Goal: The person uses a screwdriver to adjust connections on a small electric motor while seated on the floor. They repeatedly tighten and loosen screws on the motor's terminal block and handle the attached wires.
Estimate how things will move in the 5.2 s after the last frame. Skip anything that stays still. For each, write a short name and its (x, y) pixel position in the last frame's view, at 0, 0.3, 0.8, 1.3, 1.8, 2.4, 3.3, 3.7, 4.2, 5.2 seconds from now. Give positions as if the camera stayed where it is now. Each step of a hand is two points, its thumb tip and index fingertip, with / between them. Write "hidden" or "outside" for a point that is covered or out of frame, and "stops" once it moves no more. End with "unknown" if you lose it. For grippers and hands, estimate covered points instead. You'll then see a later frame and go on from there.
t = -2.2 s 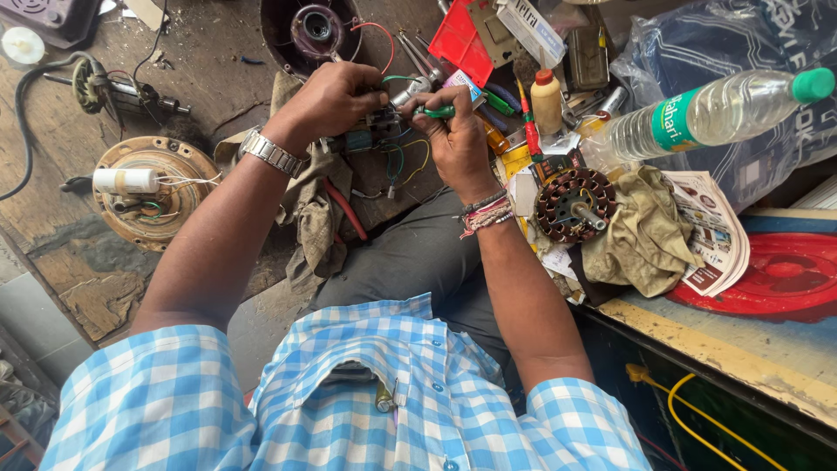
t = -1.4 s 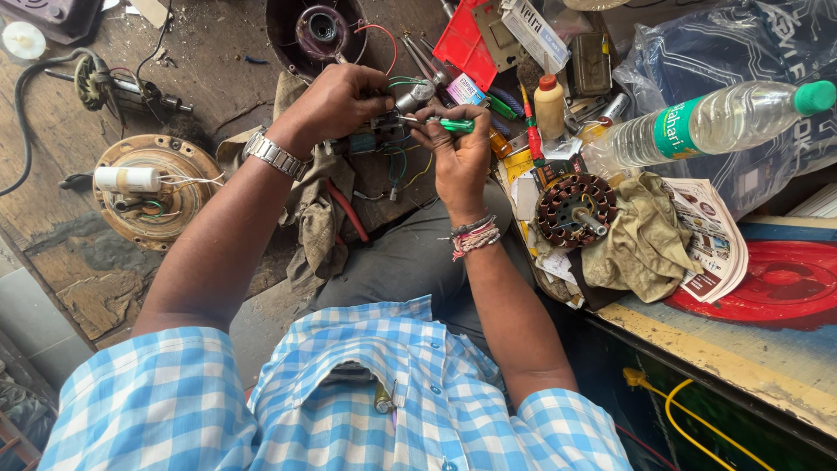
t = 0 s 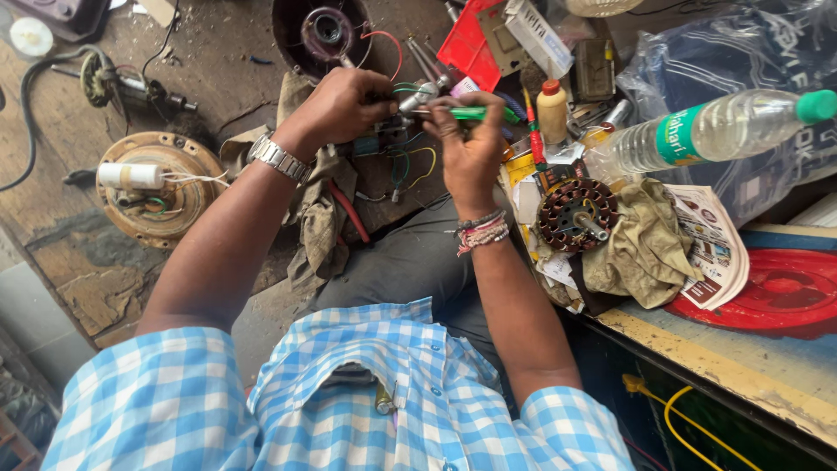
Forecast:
small green-handled screwdriver: (455, 114) (450, 124) (448, 122) (435, 125) (430, 128) (448, 120) (431, 145) (434, 146) (435, 147) (470, 168)
left hand: (396, 108)/(394, 97) (395, 108)/(397, 93) (398, 108)/(397, 98) (398, 107)/(398, 95) (398, 106)/(399, 98) (394, 113)/(390, 101) (389, 127)/(389, 120) (391, 134)/(393, 120) (396, 142)/(397, 127) (391, 108)/(386, 101)
right hand: (441, 109)/(459, 98) (434, 119)/(453, 113) (432, 116)/(451, 109) (413, 121)/(432, 114) (406, 126)/(423, 118) (432, 110)/(447, 103) (412, 143)/(419, 130) (414, 145)/(421, 132) (415, 144)/(421, 132) (462, 164)/(475, 140)

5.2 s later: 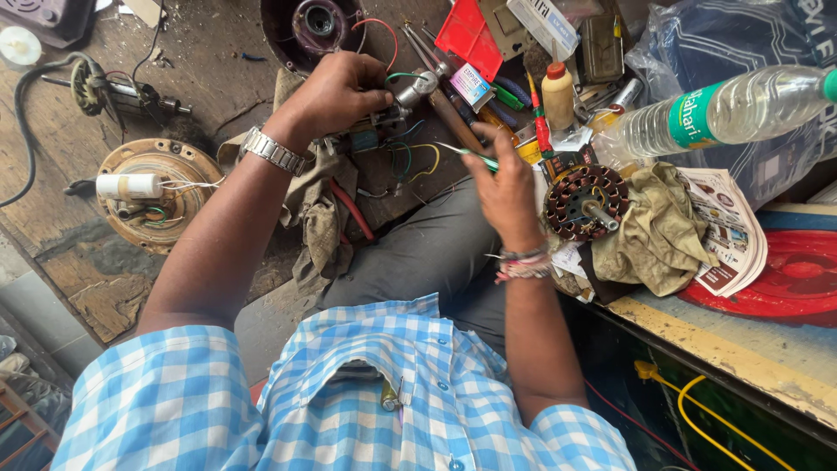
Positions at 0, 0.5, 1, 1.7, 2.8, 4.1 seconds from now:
small green-handled screwdriver: (473, 157) (454, 133) (433, 122) (412, 116) (413, 118) (422, 115)
right hand: (466, 154)/(478, 128) (446, 132)/(452, 107) (420, 119)/(421, 111) (412, 122)/(416, 116) (419, 125)/(420, 112) (433, 126)/(432, 113)

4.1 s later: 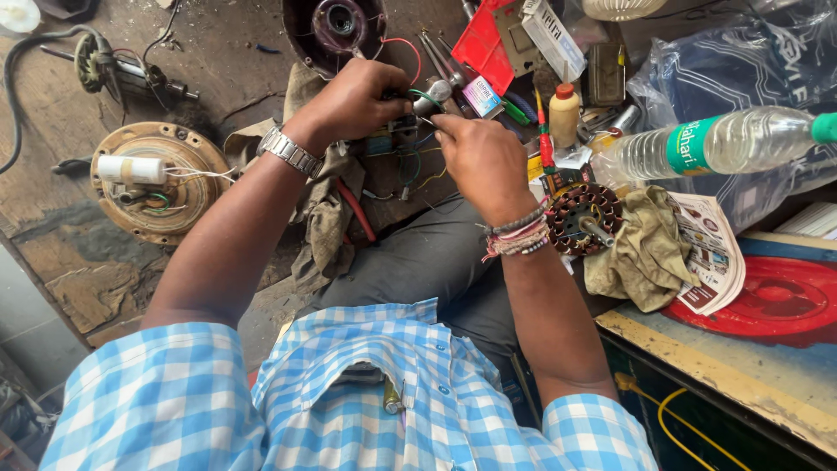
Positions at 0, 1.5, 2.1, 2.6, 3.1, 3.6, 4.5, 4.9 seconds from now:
right hand: (439, 132)/(437, 120) (422, 136)/(422, 119) (430, 145)/(431, 126) (428, 143)/(427, 122) (427, 143)/(423, 122) (425, 146)/(422, 122) (436, 140)/(436, 122) (429, 137)/(427, 119)

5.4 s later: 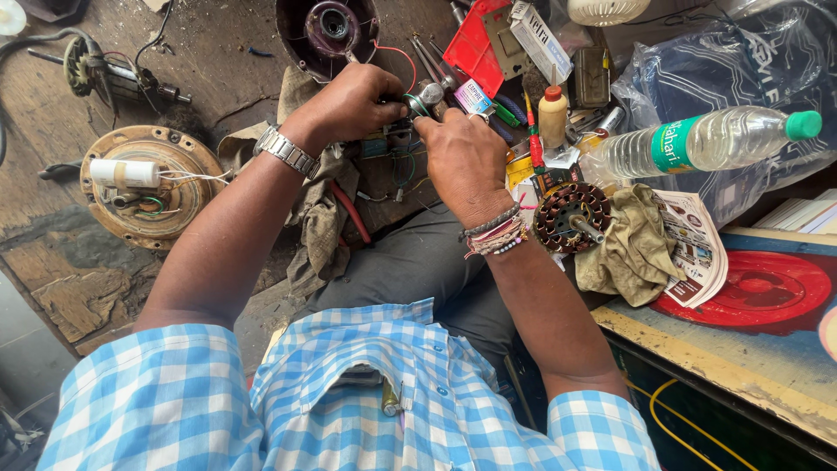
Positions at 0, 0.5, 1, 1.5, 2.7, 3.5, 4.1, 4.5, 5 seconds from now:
small green-handled screwdriver: hidden hidden hidden (426, 135) (409, 119) (410, 119) (411, 119) (410, 119) hidden
left hand: (402, 112)/(400, 106) (402, 112)/(404, 101) (398, 107)/(398, 95) (395, 107)/(386, 98) stops
right hand: (432, 137)/(420, 128) (424, 135)/(420, 128) (412, 135)/(409, 119) (431, 154)/(430, 129) (415, 141)/(413, 120) (421, 139)/(415, 120) (422, 139)/(418, 119) (420, 138)/(414, 119) (416, 130)/(414, 131)

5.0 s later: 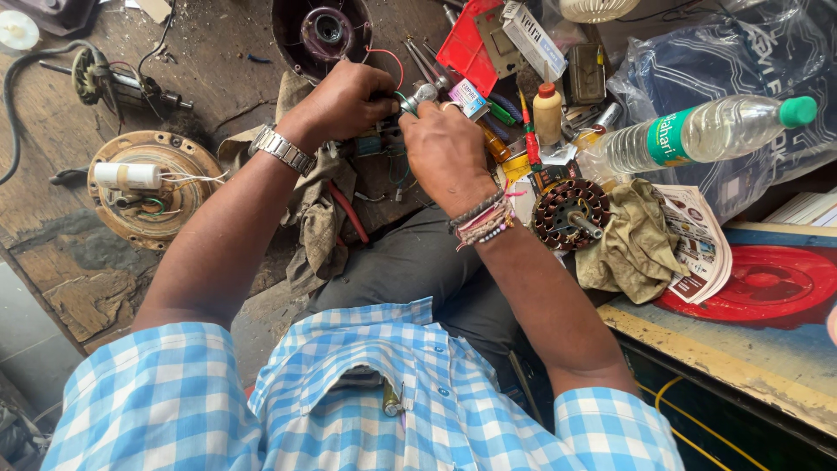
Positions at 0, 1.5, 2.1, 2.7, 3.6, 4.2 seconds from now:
small green-handled screwdriver: hidden (451, 163) (450, 165) (447, 166) (445, 161) (472, 158)
small electric motor with wires: (377, 137) (372, 128) (352, 123) (353, 127) (333, 109) (374, 134)
round maroon motor housing: (322, 33) (322, 33) (322, 33) (322, 33) outside (290, 0)
left hand: (394, 108)/(388, 98) (382, 96)/(374, 90) (373, 84)/(370, 83) (375, 91)/(371, 93) (346, 51)/(350, 52) (385, 126)/(379, 118)
right hand: (414, 132)/(413, 133) (439, 159)/(449, 143) (438, 161)/(446, 147) (436, 161)/(443, 148) (434, 156)/(440, 142) (464, 153)/(472, 143)

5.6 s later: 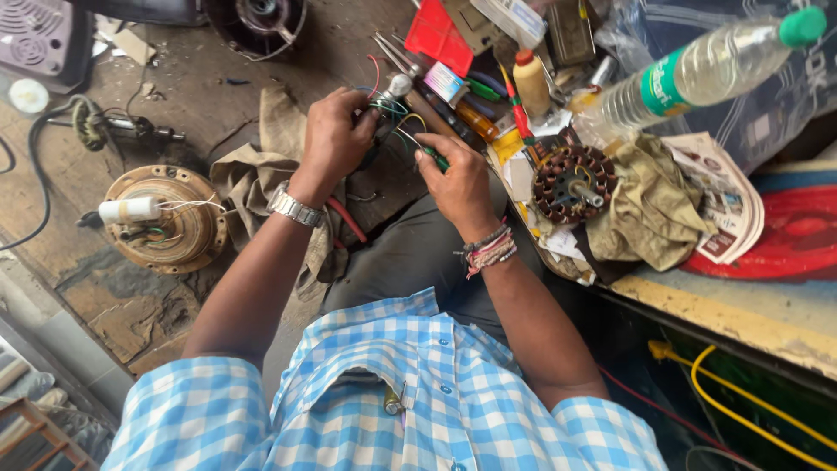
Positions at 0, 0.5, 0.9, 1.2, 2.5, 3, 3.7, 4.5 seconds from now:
small green-handled screwdriver: (429, 152) (420, 145) (406, 180) (402, 177) (407, 172) stops
small electric motor with wires: (366, 124) (359, 130) (352, 130) (348, 137) (356, 134) stops
large black-handled screwdriver: (435, 102) (435, 102) (435, 102) (435, 102) (437, 107) (500, 82) (414, 86) (375, 82)
left hand: (373, 110)/(369, 103) (369, 111)/(364, 105) (353, 89)/(349, 90) (357, 104)/(352, 98) (367, 99)/(362, 97) (373, 103)/(368, 102) stops
right hand: (418, 152)/(420, 136) (407, 142)/(407, 128) (410, 189)/(405, 172) (417, 174)/(412, 167) (451, 143)/(464, 114) (496, 95)/(520, 63) (420, 98)/(438, 42) (380, 95)/(367, 50)

